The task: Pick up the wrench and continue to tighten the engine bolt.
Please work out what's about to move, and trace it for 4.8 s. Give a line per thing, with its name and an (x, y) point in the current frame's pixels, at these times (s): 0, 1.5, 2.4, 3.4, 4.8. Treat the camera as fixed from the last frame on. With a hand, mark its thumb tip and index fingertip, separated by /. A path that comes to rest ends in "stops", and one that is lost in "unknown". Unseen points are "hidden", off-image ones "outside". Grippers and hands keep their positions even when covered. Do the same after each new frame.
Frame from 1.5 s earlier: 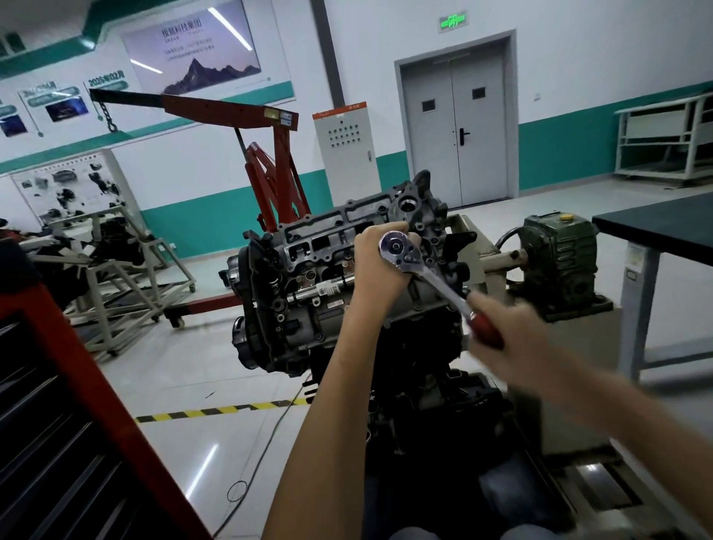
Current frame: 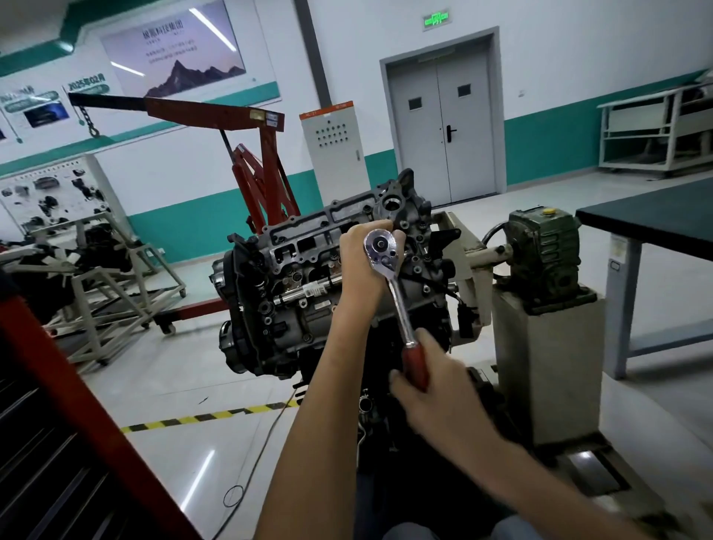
chrome ratchet wrench with red handle: (400, 306) (390, 311) (420, 272) (393, 304) (390, 309)
left hand: (403, 228)/(386, 257) (396, 232)/(381, 257) (387, 244)/(372, 262) (393, 226)/(385, 247) (389, 229)/(386, 253)
right hand: (392, 372)/(403, 365) (376, 380)/(379, 366) (463, 307)/(453, 300) (381, 374)/(390, 363) (376, 373)/(384, 365)

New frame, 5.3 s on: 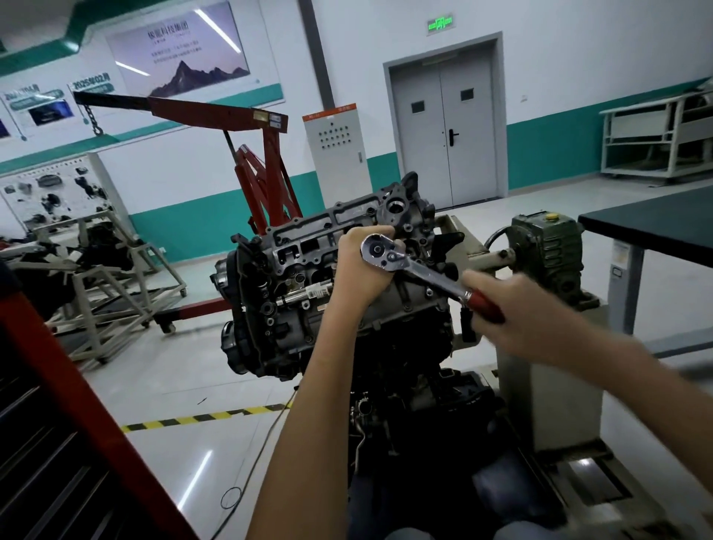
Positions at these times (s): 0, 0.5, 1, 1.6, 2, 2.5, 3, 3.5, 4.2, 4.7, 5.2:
chrome ratchet wrench with red handle: (431, 278) (426, 275) (386, 315) (396, 311) (427, 271) (392, 312) (396, 314) (433, 276) (428, 275) (408, 295) (387, 318)
left hand: (398, 245)/(390, 265) (397, 246)/(379, 266) (393, 231)/(381, 253) (393, 232)/(381, 250) (387, 249)/(369, 265) (386, 239)/(374, 261) (391, 233)/(380, 257) (397, 243)/(383, 268) (393, 247)/(374, 261) (388, 242)/(379, 261) (394, 238)/(381, 255)
right hand: (472, 316)/(463, 306) (469, 310)/(460, 303) (366, 383)/(375, 370) (387, 373)/(399, 360) (469, 301)/(457, 294) (404, 371)/(397, 343) (390, 374)/(398, 360) (476, 308)/(469, 298) (468, 309)/(460, 297) (436, 350)/(428, 330) (371, 382)/(378, 374)

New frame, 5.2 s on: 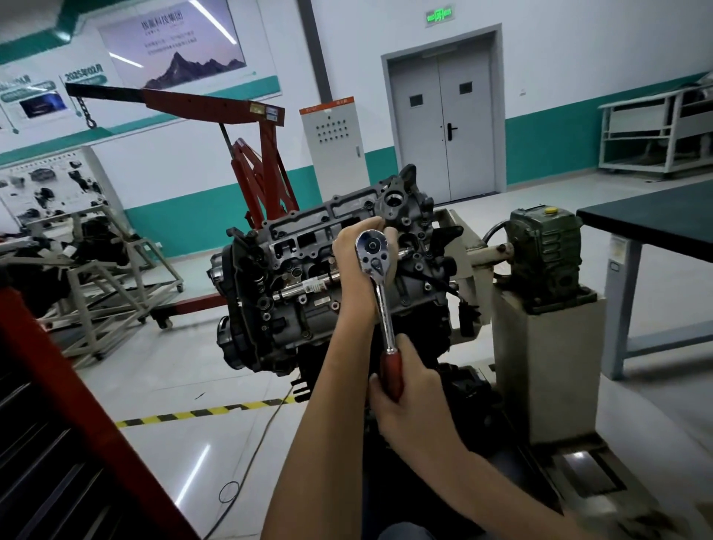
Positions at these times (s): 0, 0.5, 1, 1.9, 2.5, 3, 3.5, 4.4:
chrome ratchet wrench with red handle: (384, 312) (420, 285) (432, 267) (416, 287) (427, 266) (400, 297) (379, 316) (415, 297)
left hand: (391, 231)/(379, 248) (391, 228)/(384, 257) (395, 243)/(377, 256) (392, 231)/(383, 249) (390, 236)/(391, 241) (380, 243)/(372, 254) (383, 232)/(369, 250) (390, 245)/(379, 263)
right hand: (368, 377)/(375, 369) (448, 339)/(443, 326) (476, 304)/(465, 292) (445, 344)/(435, 327) (472, 301)/(461, 291) (432, 352)/(422, 334) (366, 384)/(371, 373) (441, 354)/(428, 330)

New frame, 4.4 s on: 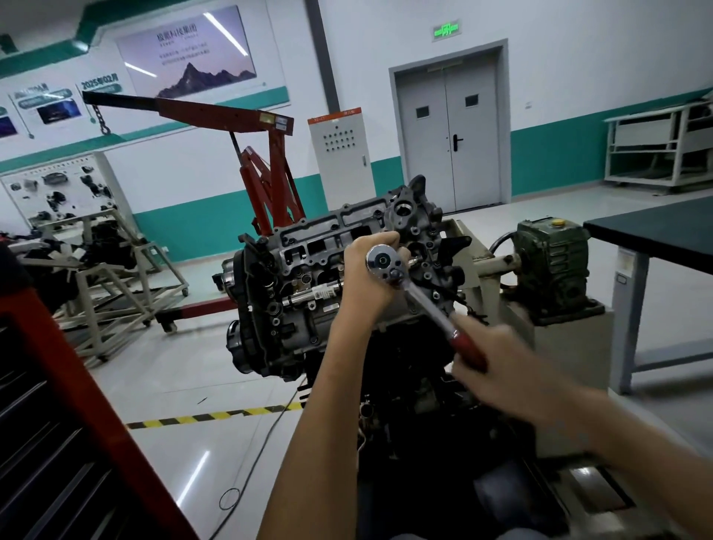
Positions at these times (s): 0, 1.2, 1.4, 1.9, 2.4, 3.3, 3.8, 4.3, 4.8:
chrome ratchet wrench with red handle: (426, 305) (394, 325) (430, 296) (398, 321) (422, 303) (397, 323) (425, 304) (444, 271) (424, 306)
left hand: (401, 254)/(390, 271) (399, 242)/(389, 260) (401, 255)/(388, 271) (400, 242)/(393, 262) (400, 237)/(394, 256) (398, 243)/(386, 258) (405, 239)/(402, 259) (403, 248)/(399, 261) (405, 253)/(393, 264)
right hand: (450, 362)/(438, 338) (381, 394)/(387, 384) (469, 345)/(457, 329) (380, 393)/(388, 380) (444, 361)/(445, 347) (382, 392)/(392, 383) (442, 363)/(447, 349) (488, 307)/(476, 294) (448, 367)/(440, 344)

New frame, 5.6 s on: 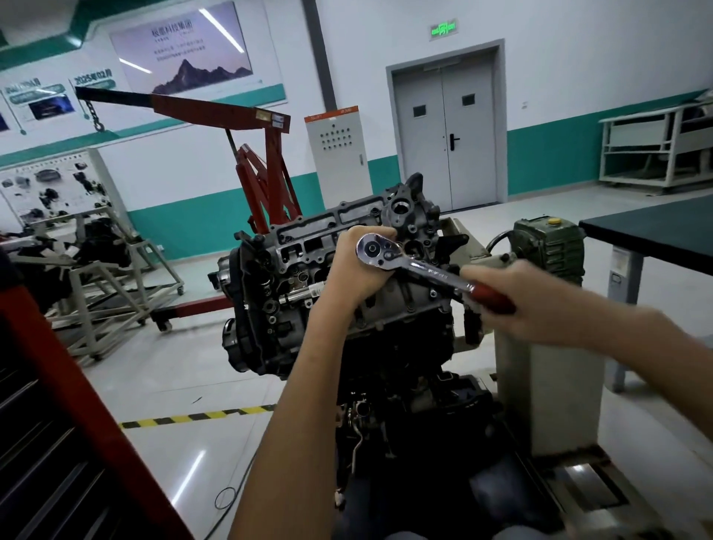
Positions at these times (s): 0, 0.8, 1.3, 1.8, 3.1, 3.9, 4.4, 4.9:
chrome ratchet wrench with red handle: (435, 274) (447, 270) (413, 306) (410, 316) (428, 295) (391, 319) (424, 282) (428, 278)
right hand: (480, 316)/(468, 308) (493, 301)/(480, 287) (431, 375)/(427, 358) (392, 380)/(407, 372) (449, 355)/(452, 338) (366, 375)/(374, 376) (450, 322)/(457, 319) (460, 316)/(459, 313)

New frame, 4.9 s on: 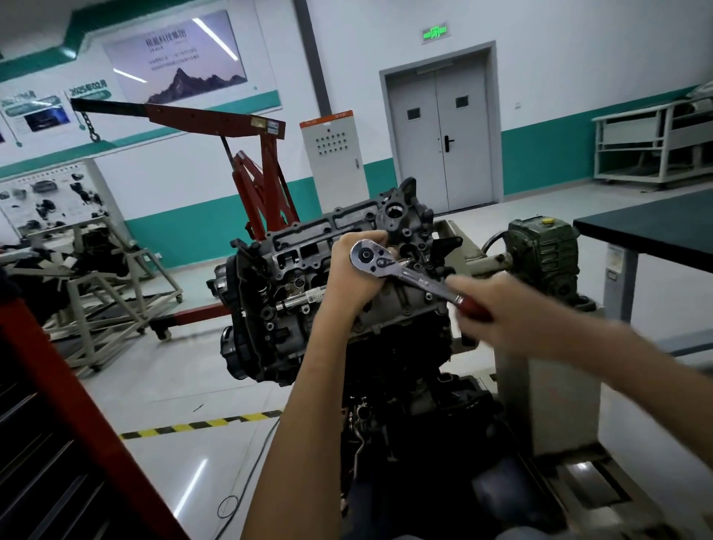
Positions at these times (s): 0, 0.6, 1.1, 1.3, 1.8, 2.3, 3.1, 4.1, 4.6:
chrome ratchet wrench with red handle: (421, 282) (407, 306) (385, 323) (402, 309) (389, 324) (425, 283) (417, 304) (388, 320) (394, 322)
right hand: (453, 319)/(452, 316) (423, 359)/(427, 354) (371, 380)/(383, 382) (417, 365)/(416, 358) (370, 384)/(384, 385) (459, 318)/(455, 313) (437, 352)/(438, 343) (385, 376)/(383, 359) (386, 379)/(397, 375)

